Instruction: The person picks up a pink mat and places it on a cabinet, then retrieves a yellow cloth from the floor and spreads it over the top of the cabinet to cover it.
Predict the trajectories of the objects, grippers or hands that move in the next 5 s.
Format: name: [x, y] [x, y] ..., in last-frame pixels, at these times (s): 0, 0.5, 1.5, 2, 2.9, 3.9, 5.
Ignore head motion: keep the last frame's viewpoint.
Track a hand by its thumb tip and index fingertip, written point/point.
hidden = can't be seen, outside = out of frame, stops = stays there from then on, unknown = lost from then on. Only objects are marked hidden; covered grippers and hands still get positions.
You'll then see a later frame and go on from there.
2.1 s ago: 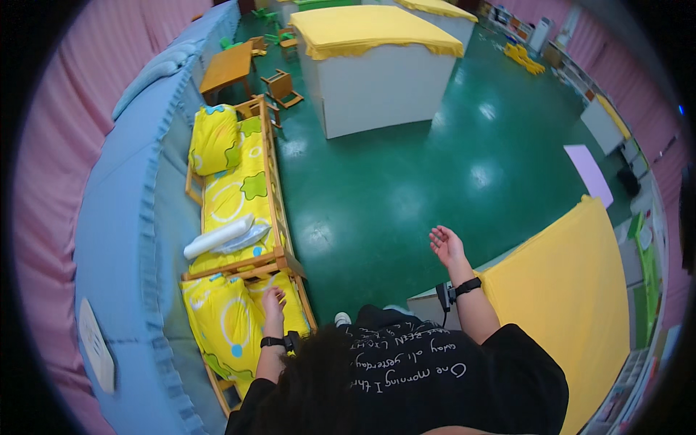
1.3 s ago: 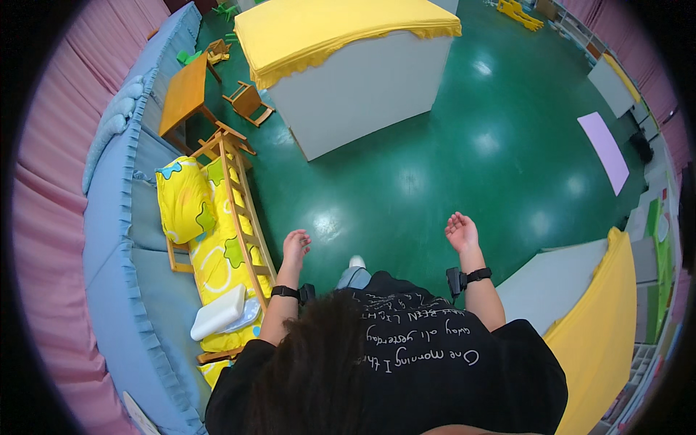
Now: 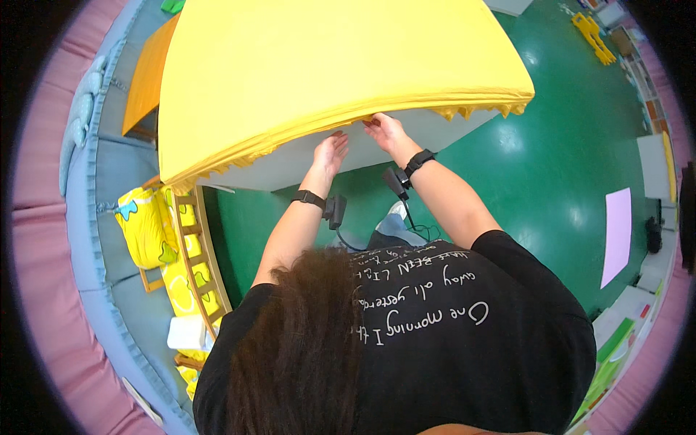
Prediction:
yellow ruffled cloth cover: [332, 60] [336, 79] [328, 83] [337, 52] [337, 52] hidden hidden
left hand: [335, 137]/[342, 132] [331, 133]/[344, 118] [274, 151]/[281, 143] [277, 175]/[279, 174] [490, 150]/[490, 153] [580, 200]/[578, 202] [615, 255]/[613, 256]
right hand: [372, 116]/[370, 115] [374, 153]/[373, 149] [434, 109]/[429, 102] [462, 162]/[459, 159] [516, 294]/[516, 290] [562, 319]/[563, 317] [606, 332]/[606, 330]

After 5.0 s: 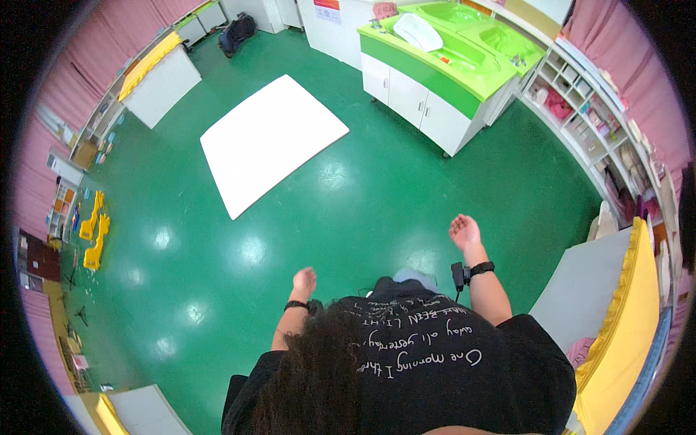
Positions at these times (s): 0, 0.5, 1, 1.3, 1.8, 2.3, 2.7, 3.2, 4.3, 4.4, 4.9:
white slotted plastic basket: [418, 33] [418, 33] [418, 33] [418, 33] [418, 34] [415, 39] [412, 31] outside outside outside outside
left hand: [308, 271]/[312, 270] [302, 210]/[306, 210] [289, 176]/[292, 178] [275, 118]/[278, 120] [294, 85]/[296, 88] [289, 82]/[292, 84] [295, 33]/[295, 34] [315, 2]/[317, 2] outside outside outside
right hand: [462, 217]/[459, 217] [446, 126]/[446, 126] [400, 73]/[399, 73] [392, 45]/[391, 45] [404, 34]/[407, 38] [404, 41]/[405, 45] [410, 25]/[413, 31] outside outside outside outside

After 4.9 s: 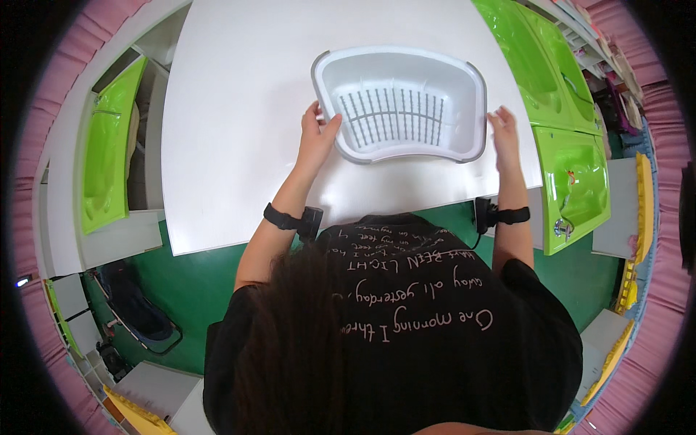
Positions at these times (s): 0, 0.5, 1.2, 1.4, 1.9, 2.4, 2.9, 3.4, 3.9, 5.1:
white slotted plastic basket: [400, 104] [406, 92] [391, 101] [387, 98] [399, 81] [375, 91] [355, 185] [354, 333] outside outside
white slotted plastic basket: [400, 113] [404, 96] [368, 101] [362, 105] [372, 105] [352, 119] [344, 194] [344, 317] [370, 417] outside
left hand: [334, 116]/[321, 104] [348, 111]/[335, 104] [396, 204]/[358, 209] [416, 190]/[387, 203] [465, 137]/[454, 160] [445, 120]/[441, 147] [414, 189]/[409, 203] [414, 313]/[411, 323] [430, 407]/[429, 412] outside
right hand: [489, 114]/[499, 108] [480, 105]/[477, 96] [425, 24]/[413, 24] [388, 19]/[373, 21] [334, 31]/[322, 42] [290, 62]/[280, 73] [286, 162]/[279, 169] [274, 308]/[269, 309] [314, 428]/[309, 427] outside

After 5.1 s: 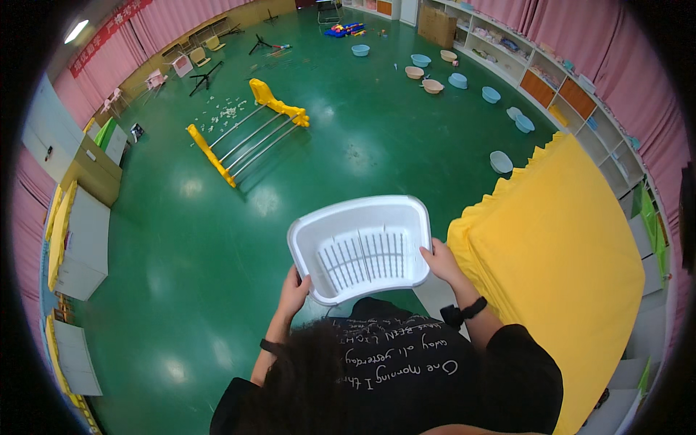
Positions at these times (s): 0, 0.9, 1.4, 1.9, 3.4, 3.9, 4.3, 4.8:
white slotted plastic basket: [361, 249] [436, 119] [457, 96] [477, 81] [562, 95] [586, 103] [594, 101] [601, 86]
white slotted plastic basket: [361, 253] [435, 121] [456, 97] [477, 82] [562, 95] [585, 103] [593, 101] [600, 86]
left hand: [310, 279]/[307, 266] [399, 109]/[399, 104] [428, 86]/[427, 85] [455, 68]/[454, 69] [549, 82]/[547, 86] [572, 90]/[571, 95] [581, 92]/[580, 95] [592, 86]/[592, 87]
right hand: [422, 249]/[424, 244] [469, 143]/[472, 147] [484, 112]/[488, 118] [495, 98]/[497, 103] [575, 107]/[577, 109] [599, 114]/[600, 115] [607, 108]/[608, 108] [613, 88]/[614, 87]

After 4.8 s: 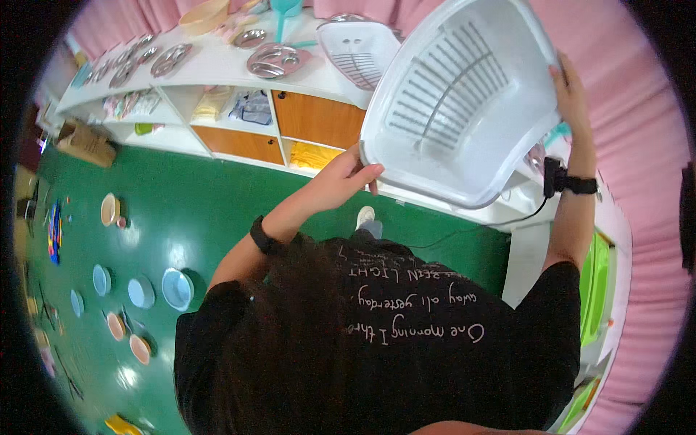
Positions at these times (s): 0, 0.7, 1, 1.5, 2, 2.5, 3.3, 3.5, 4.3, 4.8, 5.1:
white slotted plastic basket: [459, 96] [389, 27] [389, 26] [385, 31] [380, 39] [377, 42] [356, 39] [355, 39] [361, 39] [219, 66] [156, 124]
white slotted plastic basket: [455, 102] [384, 34] [384, 34] [380, 39] [378, 44] [379, 47] [358, 43] [357, 43] [363, 42] [222, 68] [158, 126]
white slotted plastic basket: [359, 54] [359, 54] [359, 54] [359, 54] [359, 54] [381, 49] [361, 47] [361, 47] [365, 42] [224, 69] [163, 130]
left hand: [382, 169]/[383, 160] [403, 82]/[400, 85] [412, 71]/[410, 83] [406, 66]/[409, 87] [390, 74]/[390, 104] [361, 62]/[368, 79] [295, 41]/[275, 47] [294, 44]/[273, 50] [299, 53]/[271, 56] [160, 132]/[138, 131] [121, 193]/[107, 191]
right hand: [551, 67]/[554, 51] outside outside [372, 3]/outside [367, 8]/[361, 5] [375, 12]/[372, 14] [407, 26]/[402, 30] [407, 28]/[402, 29] [428, 37]/[424, 35] [307, 26]/[303, 17] [222, 66]/[219, 58]

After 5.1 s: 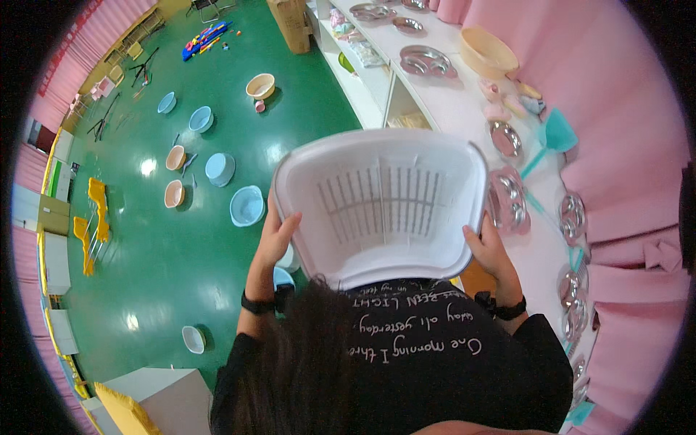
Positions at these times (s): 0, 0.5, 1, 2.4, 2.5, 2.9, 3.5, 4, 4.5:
white slotted plastic basket: [381, 204] [321, 102] [302, 53] outside outside outside outside outside outside
white slotted plastic basket: [381, 209] [322, 109] [303, 58] outside outside outside outside outside outside
white slotted plastic basket: [381, 213] [322, 111] [303, 59] outside outside outside outside outside outside
left hand: [297, 216]/[283, 183] [257, 140]/[248, 129] [252, 78]/[245, 75] outside outside outside outside outside outside
right hand: [469, 226]/[475, 203] [394, 103]/[398, 95] [359, 55]/[364, 53] outside outside outside outside outside outside

